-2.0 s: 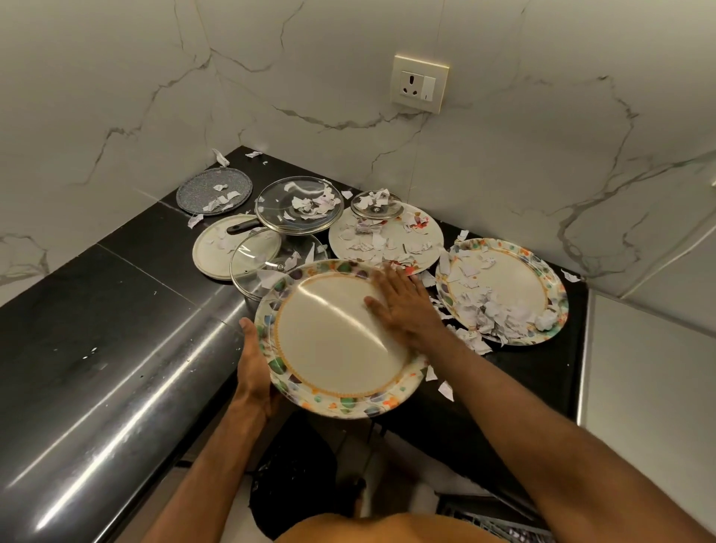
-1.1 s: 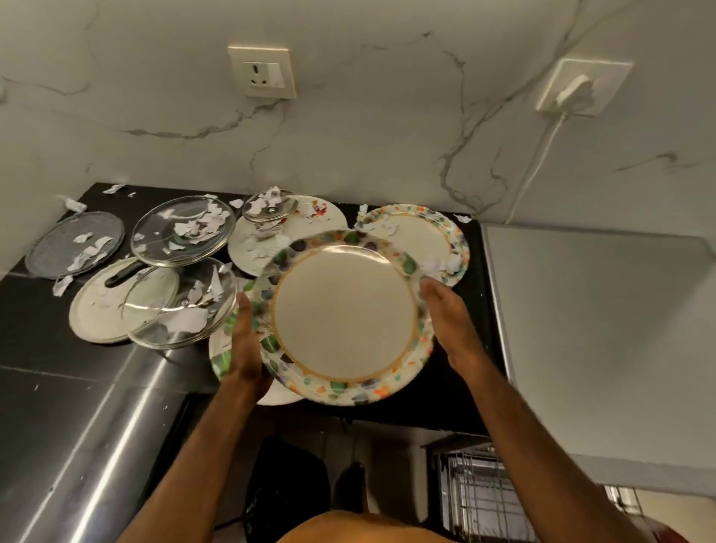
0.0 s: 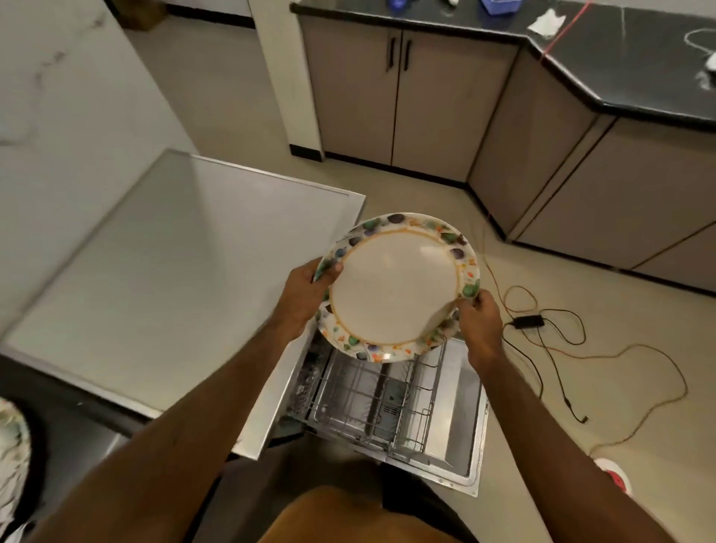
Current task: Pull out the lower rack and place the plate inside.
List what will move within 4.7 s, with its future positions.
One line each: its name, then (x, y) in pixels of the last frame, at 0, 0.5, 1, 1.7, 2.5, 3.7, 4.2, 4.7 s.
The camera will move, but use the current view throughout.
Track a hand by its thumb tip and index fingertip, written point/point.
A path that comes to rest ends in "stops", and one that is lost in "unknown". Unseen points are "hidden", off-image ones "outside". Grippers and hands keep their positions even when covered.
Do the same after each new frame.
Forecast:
plate with multicolored patterned rim: (396, 288) (422, 299) (422, 311) (417, 317) (416, 311) (397, 312) stops
plate with multicolored patterned rim: (9, 459) (9, 459) (9, 459) (9, 459) (9, 459) (9, 459) (9, 459) outside
left hand: (340, 266)/(344, 261) (377, 284)/(390, 280) (381, 297)/(383, 296) (376, 307)/(375, 305) (383, 315)/(383, 288) (272, 344)/(255, 304) outside/(43, 533) outside
right hand: (461, 301)/(461, 294) (474, 315)/(464, 314) (469, 326)/(460, 318) (459, 326)/(452, 325) (449, 328)/(450, 317) (262, 339)/(250, 308) (82, 489)/(68, 474) (10, 493)/(26, 483)

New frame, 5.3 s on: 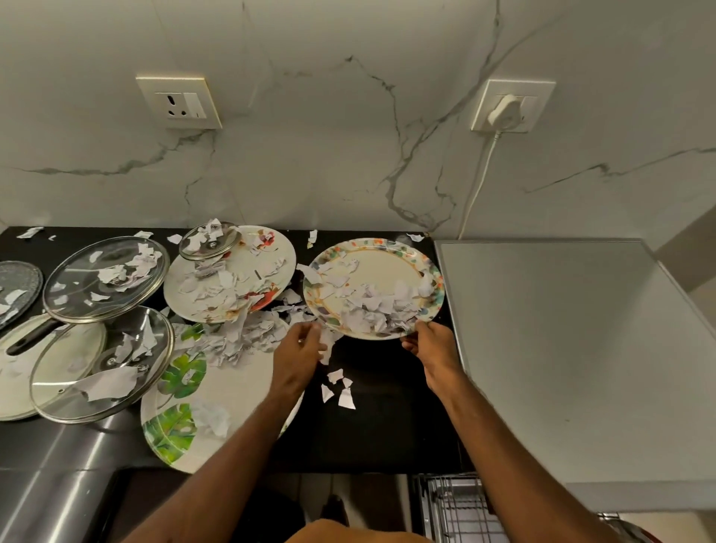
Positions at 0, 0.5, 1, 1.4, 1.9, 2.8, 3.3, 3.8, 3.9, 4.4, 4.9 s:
plate with multicolored patterned rim: (374, 288) (360, 304) (344, 327) (279, 364) (216, 378) (205, 387) (208, 377) (206, 346) (212, 347) (232, 377) (366, 429)
left hand: (317, 326)/(324, 328) (300, 310)/(327, 314) (238, 339)/(289, 330) (150, 395)/(199, 370) (84, 430)/(138, 393) (55, 438)/(121, 406) (64, 417)/(125, 389) (60, 387)/(122, 360) (61, 388)/(125, 360) (80, 440)/(146, 396) (285, 448)/(297, 462)
right hand: (418, 328)/(408, 327) (427, 331)/(433, 323) (309, 388)/(282, 367) (204, 382)/(181, 359) (218, 334)/(214, 313) (207, 347)/(204, 311) (254, 313)/(262, 300) (281, 311)/(285, 311) (305, 304)/(302, 315) (332, 346)/(324, 352) (500, 454)/(471, 462)

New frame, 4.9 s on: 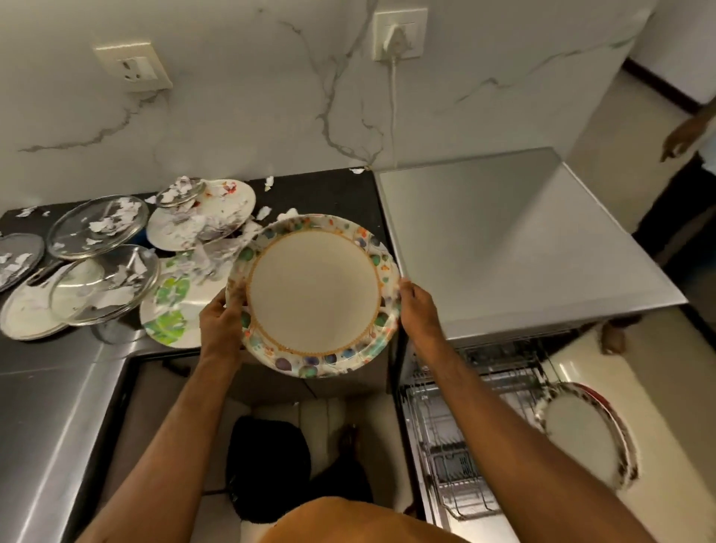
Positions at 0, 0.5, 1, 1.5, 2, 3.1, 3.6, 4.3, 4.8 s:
plate with multicolored patterned rim: (314, 294) (273, 251) (439, 260) (620, 406) (616, 436) (586, 442) (590, 441) (612, 438) (612, 438)
left hand: (239, 280)/(252, 294) (202, 254)/(217, 266) (398, 223)/(401, 226) (589, 342)/(598, 346) (574, 373)/(572, 373) (551, 397)/(555, 389) (552, 412)/(573, 388) (578, 392)/(619, 371) (482, 294)/(493, 253)
right hand: (402, 280)/(387, 294) (376, 241)/(365, 252) (508, 285)/(505, 281) (672, 490)/(673, 487) (651, 507)/(647, 502) (609, 505)/(608, 497) (607, 493)/(619, 495) (593, 383)/(624, 378) (484, 284)/(501, 261)

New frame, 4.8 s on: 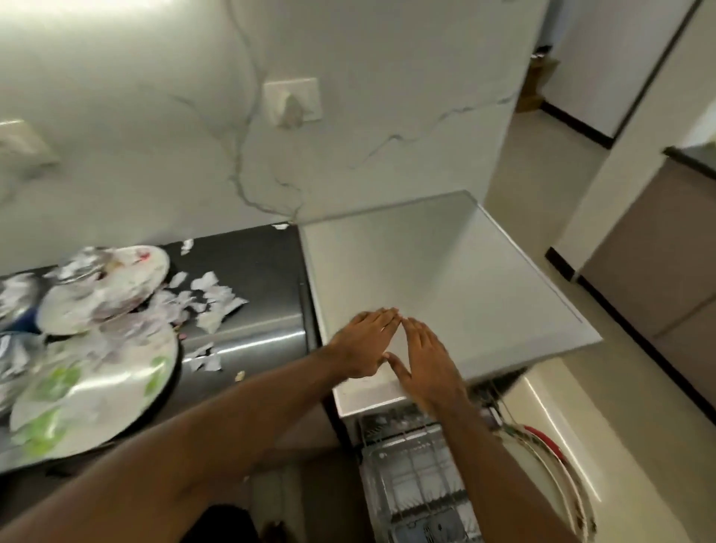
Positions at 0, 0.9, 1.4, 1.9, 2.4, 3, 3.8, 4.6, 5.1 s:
white plate with green leaves: (95, 386) (77, 383) (85, 380) (122, 369) (116, 340) (81, 322) (76, 319) (62, 305) (54, 311)
left hand: (392, 354)/(399, 309) (84, 418)/(61, 391) (75, 421)/(51, 391) (62, 401)/(44, 406) (47, 390)/(89, 379) outside/(36, 356) outside/(30, 348) outside/(24, 332) outside/(13, 345)
right hand: (386, 348)/(407, 317) (148, 358)/(166, 349) (175, 350)/(174, 350) (211, 335)/(213, 336) (177, 290)/(187, 281) (34, 345)/(10, 332) (43, 309)/(49, 289) (114, 284)/(137, 259) (122, 291)/(137, 272)

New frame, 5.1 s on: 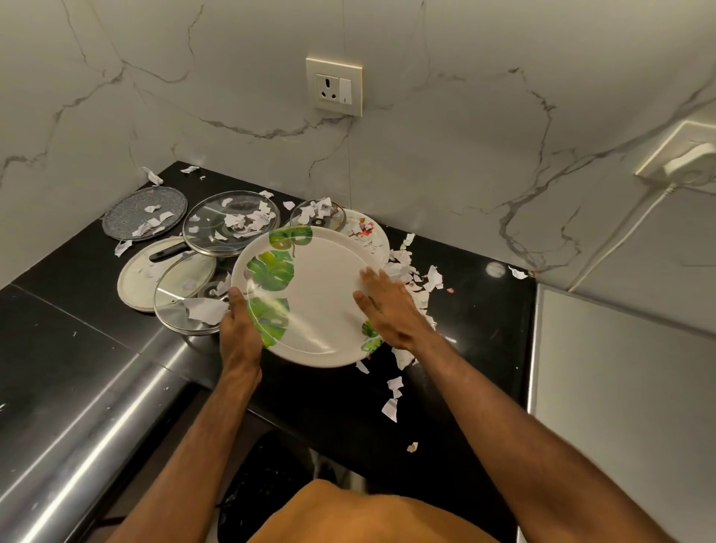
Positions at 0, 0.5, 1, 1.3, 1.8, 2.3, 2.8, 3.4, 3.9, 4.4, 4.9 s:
white plate with green leaves: (310, 297) (328, 345) (324, 397) (310, 477) outside outside outside outside outside outside outside
left hand: (235, 289)/(261, 296) (242, 341)/(272, 346) (225, 381)/(263, 376) (223, 389)/(263, 405) (372, 510)/(371, 504) outside outside outside outside outside outside
right hand: (361, 294)/(375, 270) (395, 327)/(430, 301) (410, 362)/(409, 361) (415, 405)/(410, 411) outside outside outside outside outside outside outside

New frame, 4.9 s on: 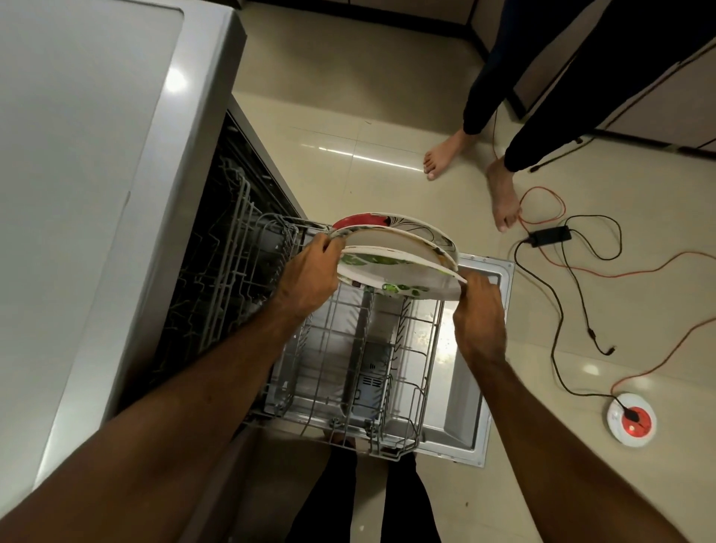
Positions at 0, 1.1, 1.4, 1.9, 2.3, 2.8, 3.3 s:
white plate with green leaves: (397, 275) (388, 286) (393, 290) (432, 389) (432, 389) hidden hidden
left hand: (335, 261)/(338, 241) (329, 275)/(329, 270) (336, 281)/(334, 256) (377, 334)/(380, 272) (248, 408)/(252, 351) outside outside
right hand: (463, 297)/(458, 282) (449, 294)/(441, 280) (447, 293)/(447, 282) (364, 362)/(379, 272) (220, 479)/(153, 385) outside outside

